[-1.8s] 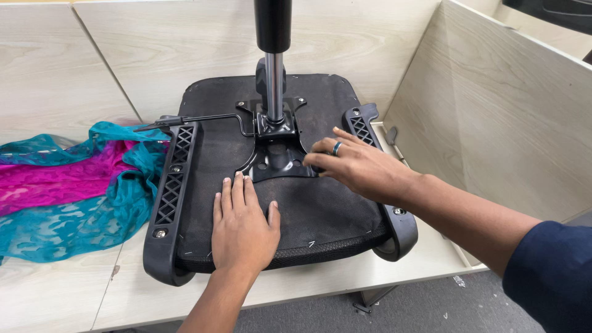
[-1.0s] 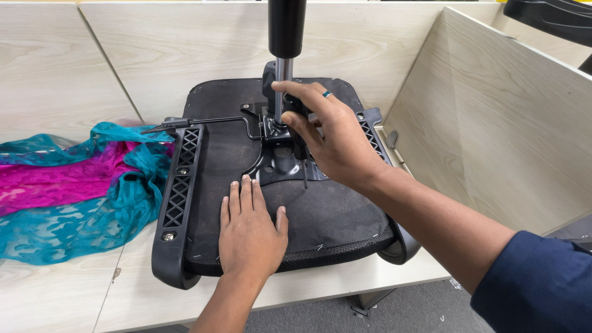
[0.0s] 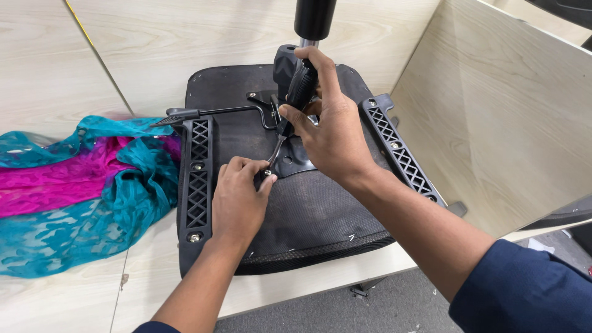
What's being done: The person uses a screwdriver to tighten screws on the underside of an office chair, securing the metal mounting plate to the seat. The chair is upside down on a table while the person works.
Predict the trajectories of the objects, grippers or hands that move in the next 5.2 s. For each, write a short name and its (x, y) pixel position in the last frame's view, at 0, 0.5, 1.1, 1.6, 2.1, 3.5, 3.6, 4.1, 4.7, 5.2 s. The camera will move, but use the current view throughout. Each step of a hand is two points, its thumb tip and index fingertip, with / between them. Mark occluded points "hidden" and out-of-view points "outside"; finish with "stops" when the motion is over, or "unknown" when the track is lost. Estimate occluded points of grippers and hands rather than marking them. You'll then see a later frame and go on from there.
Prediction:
black-handled screwdriver: (292, 109) (281, 114) (271, 116) (268, 117) (262, 114) (274, 115) (270, 120) (271, 122) (281, 111) (279, 116)
right hand: (283, 111)/(301, 53) (268, 118)/(282, 61) (252, 114)/(259, 65) (250, 103)/(254, 71) (246, 94)/(239, 60) (263, 98)/(261, 63) (260, 98)/(260, 73) (251, 95)/(255, 71) (275, 86)/(271, 56) (274, 90)/(278, 63)

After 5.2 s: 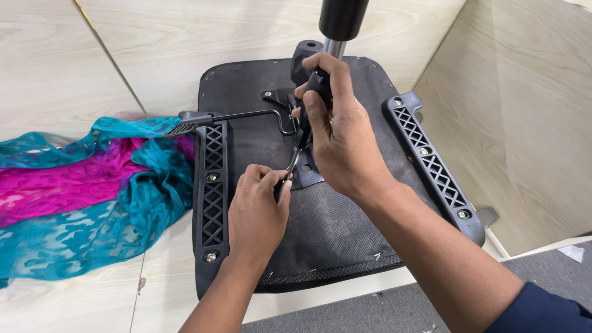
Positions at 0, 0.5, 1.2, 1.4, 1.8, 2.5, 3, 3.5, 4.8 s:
black-handled screwdriver: (304, 125) (296, 128) (293, 127) (290, 123) (290, 127) stops
right hand: (301, 96)/(304, 64) (282, 106)/(287, 76) (277, 98)/(284, 70) (285, 93)/(280, 62) (278, 97)/(272, 65) (268, 96)/(262, 71) (283, 95)/(273, 70) (282, 99)/(280, 73) (277, 101)/(275, 72)

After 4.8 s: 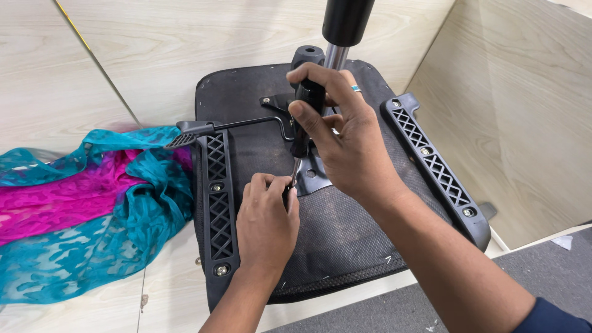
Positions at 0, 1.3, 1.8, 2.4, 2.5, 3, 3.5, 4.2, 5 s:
right hand: (291, 107)/(288, 78) (297, 114)/(293, 80) (300, 98)/(288, 84) (305, 100)/(293, 76) (306, 101)/(290, 77) (294, 107)/(290, 80) (293, 103)/(287, 69) (292, 98)/(285, 77) (291, 99)/(276, 79)

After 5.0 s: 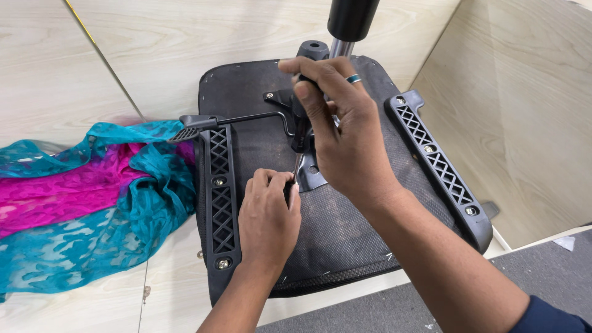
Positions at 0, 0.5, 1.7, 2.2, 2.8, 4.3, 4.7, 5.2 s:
right hand: (298, 90)/(282, 70) (324, 84)/(301, 70) (293, 96)/(286, 75) (303, 88)/(283, 68) (302, 92)/(299, 72) (305, 88)/(292, 66) (287, 107)/(284, 74) (311, 91)/(299, 71)

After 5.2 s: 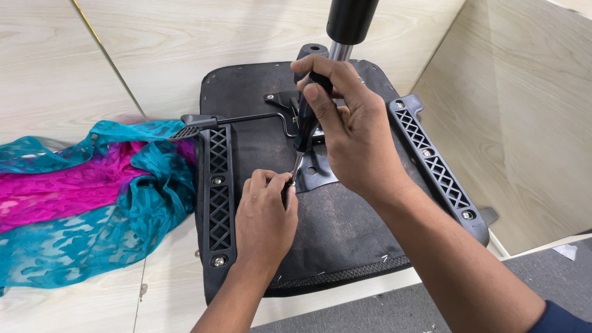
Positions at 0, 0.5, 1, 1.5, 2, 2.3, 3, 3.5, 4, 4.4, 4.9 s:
right hand: (305, 93)/(294, 73) (315, 84)/(297, 77) (293, 92)/(286, 75) (294, 92)/(283, 76) (313, 87)/(295, 77) (298, 91)/(287, 61) (293, 95)/(284, 71) (304, 78)/(282, 69) (305, 87)/(291, 78) (296, 88)/(285, 75) (277, 96)/(273, 78)

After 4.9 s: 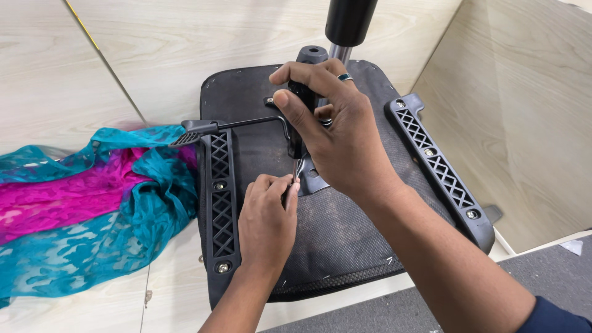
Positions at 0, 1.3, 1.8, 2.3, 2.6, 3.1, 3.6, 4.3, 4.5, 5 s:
black-handled screwdriver: (296, 135) (302, 131) (304, 127) (302, 123) (300, 126) (296, 126) (301, 125) (306, 127) (305, 127) (301, 126)
left hand: (296, 185)/(289, 178) (298, 180)/(291, 175) (298, 181)/(293, 178) (298, 181)/(289, 177) (298, 180)/(290, 182) (296, 181)/(292, 185) (297, 181)/(291, 186) (298, 180)/(294, 188) (297, 181)/(292, 193) (297, 180)/(292, 194)
right hand: (275, 98)/(271, 80) (286, 97)/(281, 64) (296, 95)/(289, 66) (302, 91)/(290, 67) (288, 93)/(280, 64) (290, 95)/(274, 71) (298, 99)/(286, 68) (297, 93)/(286, 55) (294, 96)/(289, 68) (286, 92)/(280, 63)

